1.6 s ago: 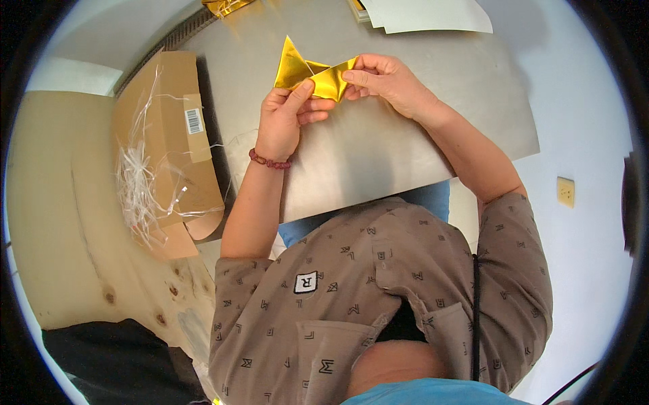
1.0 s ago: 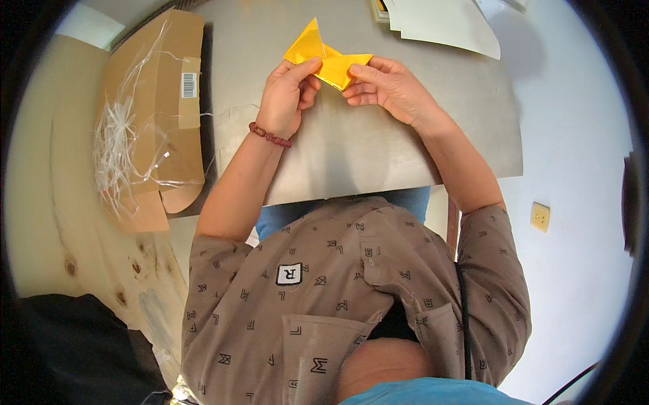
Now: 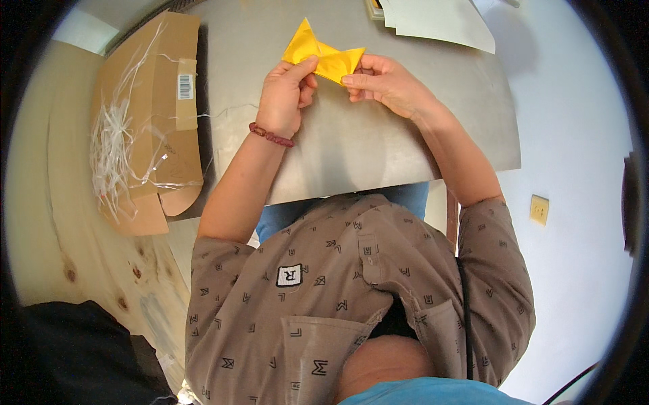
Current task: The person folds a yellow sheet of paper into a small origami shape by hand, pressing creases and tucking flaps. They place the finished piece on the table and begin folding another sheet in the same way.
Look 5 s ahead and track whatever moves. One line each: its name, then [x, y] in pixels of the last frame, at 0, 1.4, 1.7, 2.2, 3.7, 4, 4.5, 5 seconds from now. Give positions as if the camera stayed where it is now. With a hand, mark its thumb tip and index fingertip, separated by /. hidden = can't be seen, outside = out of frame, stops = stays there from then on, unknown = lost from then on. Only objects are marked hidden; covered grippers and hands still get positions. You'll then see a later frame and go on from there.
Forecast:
folded gold paper origami: [323, 59] [326, 62] [330, 65] [330, 61] [335, 70] [337, 71] [327, 62] [321, 64]
left hand: [312, 56]/[311, 67] [320, 68]/[318, 78] [327, 68]/[327, 70] [306, 55]/[319, 59] [327, 66]/[334, 67] [330, 68]/[337, 67] [326, 64]/[332, 61] [348, 80]/[346, 74]
right hand: [343, 77]/[337, 73] [356, 67]/[359, 56] [339, 78]/[348, 66] [352, 70]/[360, 69] [347, 80]/[344, 65] [343, 83]/[340, 66] [356, 60]/[346, 60] [344, 68]/[344, 65]

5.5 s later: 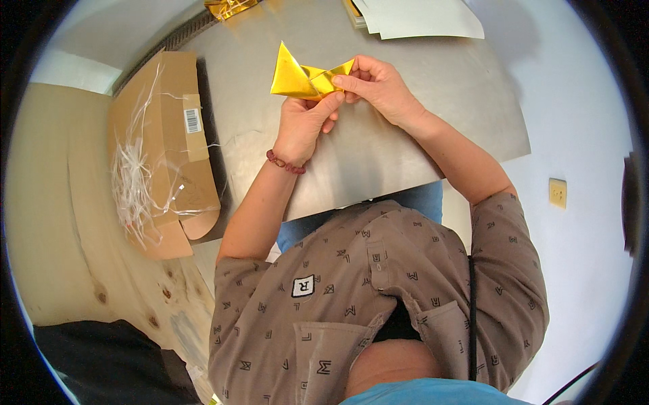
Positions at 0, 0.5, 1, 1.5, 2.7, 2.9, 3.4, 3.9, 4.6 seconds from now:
folded gold paper origami: [309, 80] [310, 79] [311, 78] [308, 80] [335, 80] [322, 69] [316, 90] [319, 86] [316, 80]
left hand: [340, 94]/[338, 89] [339, 96]/[336, 90] [339, 94]/[334, 93] [336, 94]/[332, 92] [306, 90]/[342, 101] [268, 76]/[312, 75] [283, 72]/[294, 69] [317, 84]/[315, 73] [341, 92]/[344, 87]
right hand: [335, 79]/[339, 81] [340, 70]/[336, 80] [343, 66]/[340, 75] [337, 75]/[339, 83] [349, 71]/[335, 62] [355, 62]/[349, 61] [344, 82]/[348, 82] [347, 73]/[346, 79] [342, 75]/[353, 81]

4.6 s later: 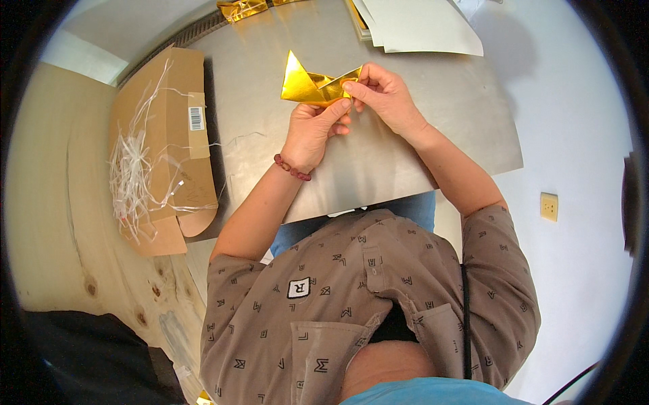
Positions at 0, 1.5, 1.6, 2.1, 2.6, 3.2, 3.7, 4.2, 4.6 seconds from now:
folded gold paper origami: [320, 87] [314, 90] [312, 89] [281, 40] [268, 6] [265, 6] [265, 6] [265, 6] [267, 27]
left hand: [343, 101]/[346, 96] [343, 102]/[344, 102] [341, 100]/[343, 102] [329, 91]/[329, 88] [341, 101]/[346, 99] [345, 102]/[349, 102] [343, 101]/[347, 102] [294, 50]/[296, 52] [302, 72]/[302, 68]
right hand: [345, 85]/[355, 92] [373, 55]/[364, 67] [371, 57]/[361, 69] [310, 38]/[311, 41] [293, 4]/[296, 1] [422, 56]/[412, 31] [429, 49]/[421, 32] [300, 17]/[301, 13] [287, 19]/[291, 18]

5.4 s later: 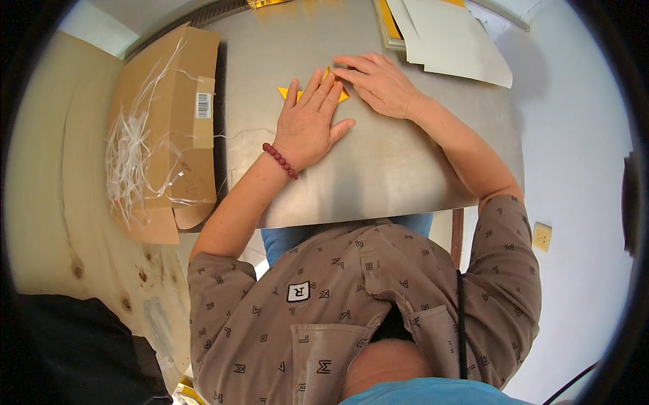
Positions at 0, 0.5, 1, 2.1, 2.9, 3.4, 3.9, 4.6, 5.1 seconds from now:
left hand: [348, 121]/[338, 82] [353, 128]/[345, 90] [353, 129]/[347, 93] [354, 126]/[347, 89] [355, 129]/[333, 81] [354, 128]/[334, 79] [354, 129]/[334, 81] [329, 97]/[305, 65] [299, 81]/[289, 71]
right hand: [355, 83]/[335, 71] [351, 82]/[334, 71] [339, 80]/[332, 71] [342, 67]/[344, 39] [359, 87]/[342, 78] [361, 93]/[344, 84] [367, 102]/[353, 95] [361, 81]/[353, 68] [358, 80]/[349, 63]

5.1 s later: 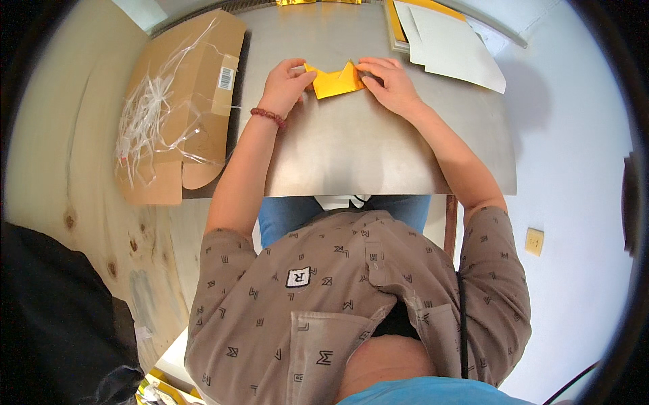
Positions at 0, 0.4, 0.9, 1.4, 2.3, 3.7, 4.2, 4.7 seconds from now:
folded gold paper origami: [336, 82] [334, 63] [330, 49] [329, 57] [360, 93] [381, 110] [337, 59] [326, 60]
left hand: [314, 71]/[304, 64] [313, 58]/[312, 59] [311, 60]/[311, 61] [316, 59]/[319, 60] [335, 74]/[331, 78] [342, 99]/[327, 114] [296, 62]/[304, 68] [293, 54]/[301, 58]
right hand: [366, 77]/[359, 61] [356, 62]/[352, 63] [354, 41]/[352, 42] [334, 47]/[334, 31] [338, 54]/[343, 60] [349, 52]/[361, 66] [372, 64]/[367, 57] [353, 64]/[352, 69]

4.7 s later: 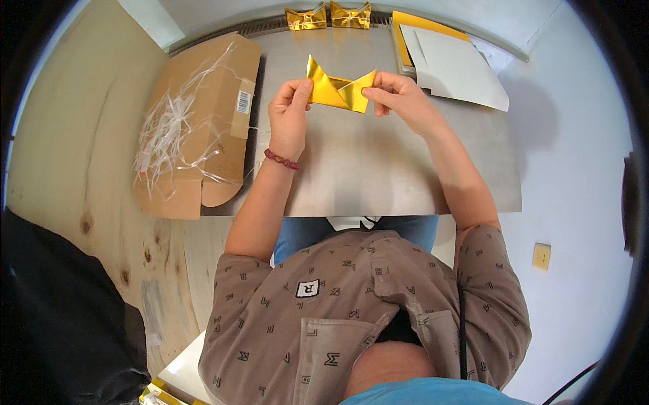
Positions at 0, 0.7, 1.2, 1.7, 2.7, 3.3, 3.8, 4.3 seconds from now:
folded gold paper origami: [339, 90] [327, 84] [346, 24] [335, 25] stops
gold foil sheet with white back: [459, 67] [459, 67] [459, 67] [459, 67] [459, 67] [461, 66] [440, 110] [389, 169]
left hand: [307, 81]/[314, 85] [315, 78]/[320, 76] [316, 86]/[316, 83] [319, 87]/[321, 84] [370, 136]/[375, 137] [373, 135]/[377, 136] [376, 136]/[366, 110] [347, 174]/[344, 166]
right hand: [363, 91]/[362, 95] [347, 78]/[344, 82] [360, 27]/[362, 31] [358, 23]/[361, 18] [462, 101]/[461, 85] [465, 88]/[466, 83] [429, 128]/[434, 125] [409, 191]/[412, 179]

